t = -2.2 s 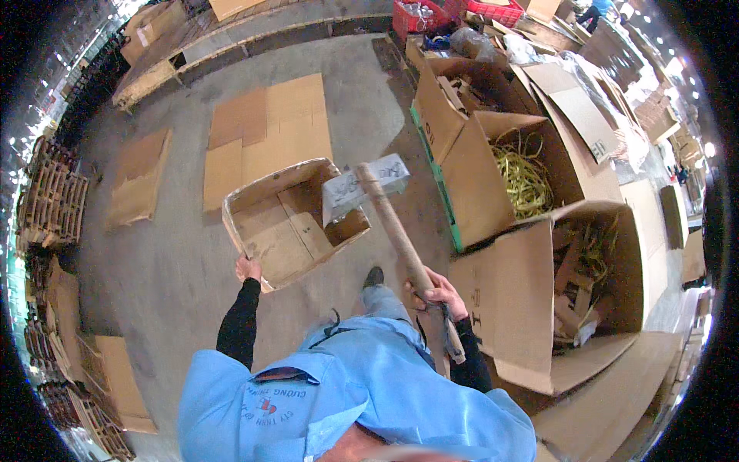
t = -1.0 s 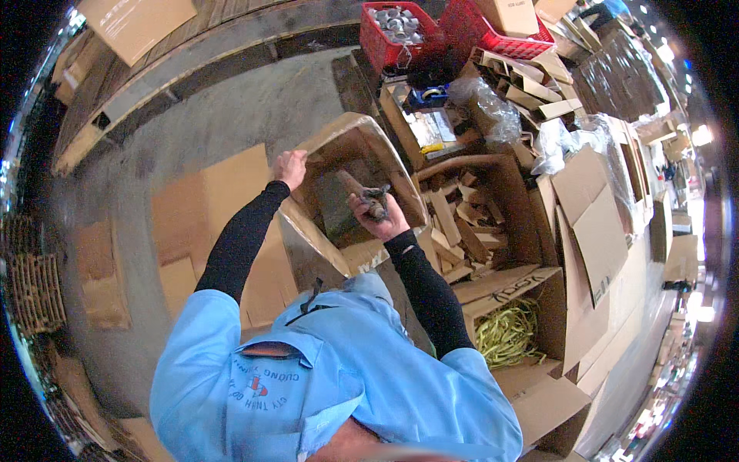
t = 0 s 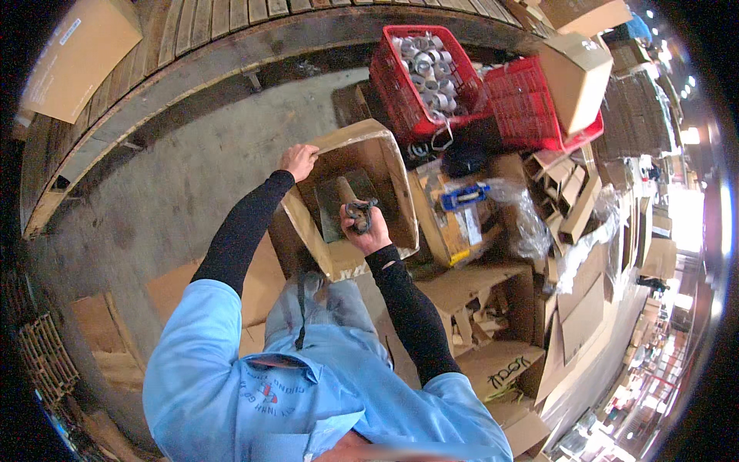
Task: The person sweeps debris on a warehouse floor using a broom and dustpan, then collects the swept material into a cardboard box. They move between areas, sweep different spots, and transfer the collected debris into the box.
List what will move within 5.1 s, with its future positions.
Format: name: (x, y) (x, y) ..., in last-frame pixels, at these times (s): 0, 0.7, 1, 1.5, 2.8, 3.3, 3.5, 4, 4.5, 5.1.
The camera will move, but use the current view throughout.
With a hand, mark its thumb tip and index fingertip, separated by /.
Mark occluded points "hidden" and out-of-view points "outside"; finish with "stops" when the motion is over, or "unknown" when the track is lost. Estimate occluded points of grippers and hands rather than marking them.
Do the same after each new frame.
open brown cardboard box: (349, 199) (339, 150) stops
metal dustpan with wooden handle: (348, 203) (351, 161) (360, 154) (360, 154) hidden hidden hidden hidden hidden hidden
left hand: (314, 155)/(316, 149) (206, 301)/(195, 298) (232, 259)/(231, 263) (198, 250)/(207, 260) (111, 272)/(123, 274) (64, 305)/(71, 305) (72, 303)/(78, 306) (62, 314)/(70, 317) (49, 329)/(53, 331) (72, 324)/(72, 325)
right hand: (361, 202)/(353, 204) (368, 122)/(359, 123) (372, 121)/(367, 125) (288, 155)/(286, 161) (64, 204)/(66, 203) (62, 222)/(64, 220) (50, 243)/(52, 240) (40, 258)/(42, 255) (44, 280)/(46, 277) (42, 303)/(41, 299)

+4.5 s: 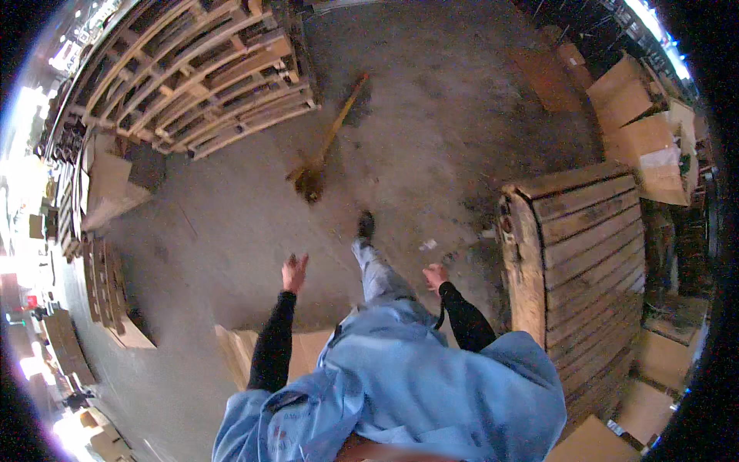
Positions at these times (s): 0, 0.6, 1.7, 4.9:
straw broom with yellow handle: (330, 136) (330, 136) (322, 224) (508, 345)
left hand: (304, 259)/(298, 256) (304, 197)/(301, 189) (306, 181)/(318, 189) unknown
right hand: (425, 270)/(427, 268) (372, 244)/(380, 234) (344, 314)/(374, 303) (488, 337)/(491, 341)

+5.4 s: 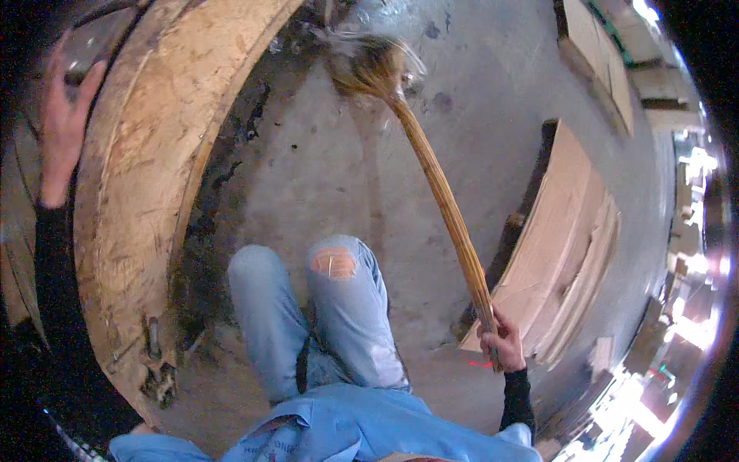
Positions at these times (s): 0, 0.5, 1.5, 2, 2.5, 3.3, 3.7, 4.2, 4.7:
straw broom with yellow handle: (425, 159) (320, 183) (343, 130) (289, 204) (186, 253) (164, 172) (264, 186) (239, 173) (348, 225)
right hand: (482, 339)/(486, 306) (437, 294)/(427, 262) (382, 248)/(384, 224) (419, 300)/(406, 277) (208, 269)/(204, 265) (166, 194)/(169, 189) (340, 268)/(327, 244) (260, 230)/(251, 214) (465, 346)/(456, 320)

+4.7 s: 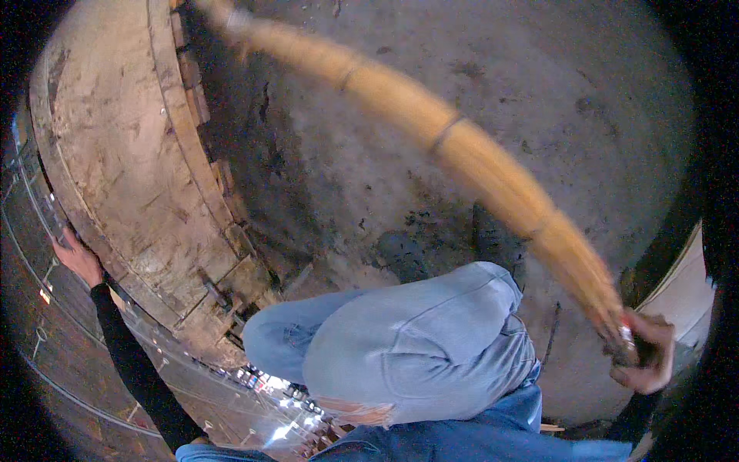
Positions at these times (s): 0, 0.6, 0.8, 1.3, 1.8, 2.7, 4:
straw broom with yellow handle: (404, 104) (634, 56) (438, 70) (309, 226) (298, 155) (323, 142) (210, 96)
left hand: (64, 229)/(52, 235) (70, 233)/(56, 240) (65, 232)/(50, 237) (36, 195)/(29, 184) (31, 206)/(22, 196) (32, 227)/(24, 222) (40, 245)/(35, 229)
right hand: (609, 365)/(615, 309) (675, 304)/(694, 245) (616, 341)/(615, 264) (366, 235)/(354, 230) (438, 220)/(405, 186) (527, 207)/(496, 167) (218, 107)/(221, 108)

